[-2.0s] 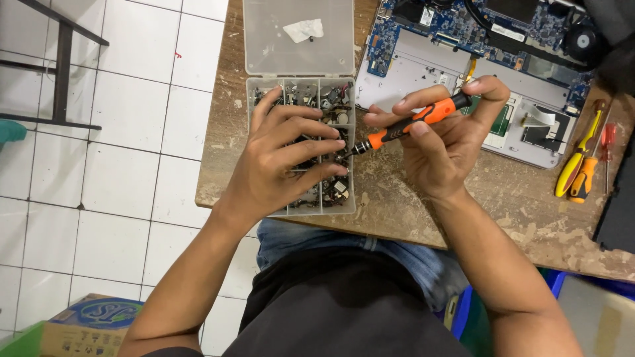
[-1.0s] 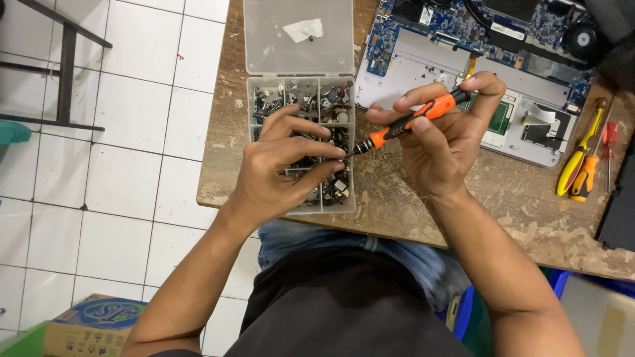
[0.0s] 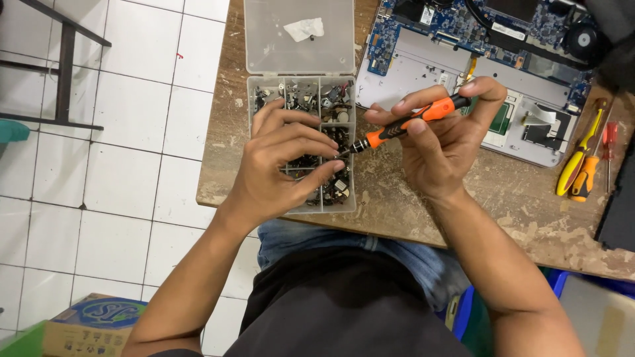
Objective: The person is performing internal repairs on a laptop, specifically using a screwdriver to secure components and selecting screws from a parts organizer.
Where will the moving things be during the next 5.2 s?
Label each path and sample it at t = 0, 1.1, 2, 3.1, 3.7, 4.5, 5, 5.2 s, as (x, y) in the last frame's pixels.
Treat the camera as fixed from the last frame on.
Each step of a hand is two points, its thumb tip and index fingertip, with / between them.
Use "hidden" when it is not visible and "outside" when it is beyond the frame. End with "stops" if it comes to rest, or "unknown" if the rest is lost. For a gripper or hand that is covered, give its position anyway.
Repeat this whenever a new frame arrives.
orange and black precision screwdriver: (407, 123) (406, 121) (415, 116) (596, 89) outside (596, 119) (580, 135) (573, 134)
left hand: (344, 166)/(334, 159) (343, 166)/(339, 153) (344, 149)/(336, 146) (463, 178)/(462, 129) (479, 164)/(479, 122) (486, 161)/(501, 134) (493, 172)/(509, 143) (489, 173)/(508, 144)
right hand: (415, 122)/(459, 97) (419, 115)/(458, 93) (417, 113)/(459, 95) (547, 101)/outside (620, 86)/outside (555, 131)/outside (543, 139)/(628, 121) (538, 139)/(619, 120)

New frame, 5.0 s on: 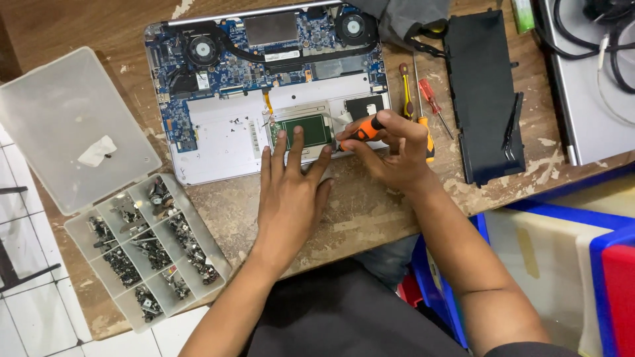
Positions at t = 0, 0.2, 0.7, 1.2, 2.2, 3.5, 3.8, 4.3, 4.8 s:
orange and black precision screwdriver: (361, 132) (357, 132) (353, 142) (349, 142) (344, 152) (372, 134) (370, 138) (367, 140) (363, 139)
right hand: (344, 143)/(380, 109) (342, 144)/(374, 111) (340, 157)/(362, 134) (333, 155)/(354, 128) (332, 160)/(346, 146) (357, 148)/(403, 116) (357, 152)/(402, 122) (354, 152)/(396, 124) (352, 150)/(391, 123)

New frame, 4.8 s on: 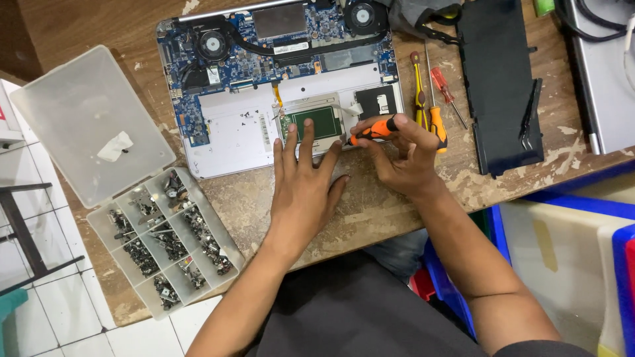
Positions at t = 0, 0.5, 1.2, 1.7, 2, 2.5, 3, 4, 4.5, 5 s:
orange and black precision screwdriver: (373, 130) (365, 136) (358, 142) (220, 206) (148, 219) (50, 258) (52, 275) (115, 340) (71, 291) (82, 285)
clear plastic screw organizer box: (165, 241) (165, 241) (165, 241) (165, 241) (165, 241) (165, 241) (156, 247) (168, 243) (119, 205) (85, 128)
left hand: (345, 178)/(338, 146) (346, 181)/(340, 145) (339, 196)/(330, 159) (234, 226)/(220, 219) (158, 253)/(119, 233) (81, 272)/(85, 258) (68, 284)/(99, 273) (106, 315)/(132, 322) (77, 281)/(95, 278) (95, 266)/(96, 282)
right hand: (362, 142)/(402, 113) (353, 144)/(374, 126) (348, 150)/(381, 121) (220, 221)/(213, 162) (157, 231)/(130, 176) (158, 152)/(124, 117) (138, 129)/(111, 88) (223, 294)/(202, 287) (142, 270)/(128, 272) (133, 186)/(120, 186)

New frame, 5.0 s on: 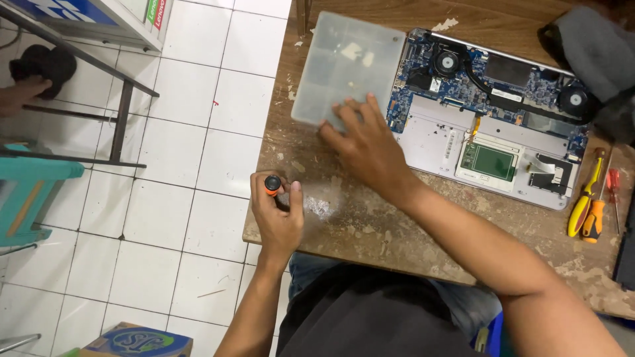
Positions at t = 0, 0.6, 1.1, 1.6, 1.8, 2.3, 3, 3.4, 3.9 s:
orange and black precision screwdriver: (275, 190) (281, 185) (301, 179) (428, 183) (499, 177) (525, 163) (471, 166) (458, 175) (467, 173)
clear plastic screw organizer box: (347, 75) (333, 13) (336, 4) outside stops
opened silver laptop: (488, 118) (488, 118) (488, 118) (488, 118) (488, 118) (488, 118) (462, 150) stops
left hand: (293, 181)/(283, 194) (298, 179)/(292, 189) (315, 178)/(306, 187) (407, 194)/(415, 182) (470, 198)/(480, 176) (453, 185)/(451, 171) (423, 212)/(421, 205) (413, 214)/(417, 212) (416, 171)/(420, 145)
right hand: (335, 135)/(326, 130) (365, 27)/(347, 19) unknown

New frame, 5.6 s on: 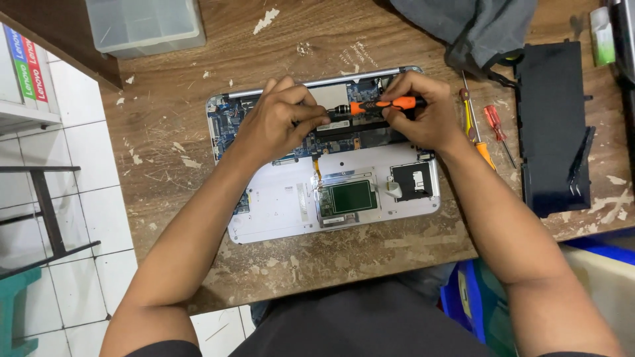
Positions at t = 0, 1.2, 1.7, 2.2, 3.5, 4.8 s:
orange and black precision screwdriver: (375, 106) (383, 103) (380, 104) (376, 106) (374, 108) (373, 120)

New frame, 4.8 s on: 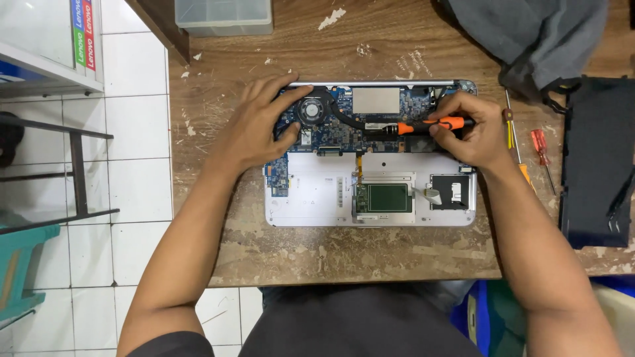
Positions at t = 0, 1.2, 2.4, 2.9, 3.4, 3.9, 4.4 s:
orange and black precision screwdriver: (419, 127) (395, 136) (381, 106) (369, 104) stops
yellow-handled tool with brown tip: (509, 131) (509, 131) (509, 131) (509, 131) (509, 131) (495, 160) (459, 147)
left hand: (294, 128)/(311, 91) (361, 158)/(360, 153) (348, 144)/(350, 125) (408, 183)/(410, 178) (498, 208)/(501, 196) (419, 217)/(439, 223) (395, 249)/(414, 226)
right hand: (428, 124)/(431, 118) (408, 151)/(425, 148) (406, 122)/(411, 115) (448, 151)/(459, 146) (492, 175)/(515, 161) (496, 172)/(504, 168) (466, 164)/(467, 160)

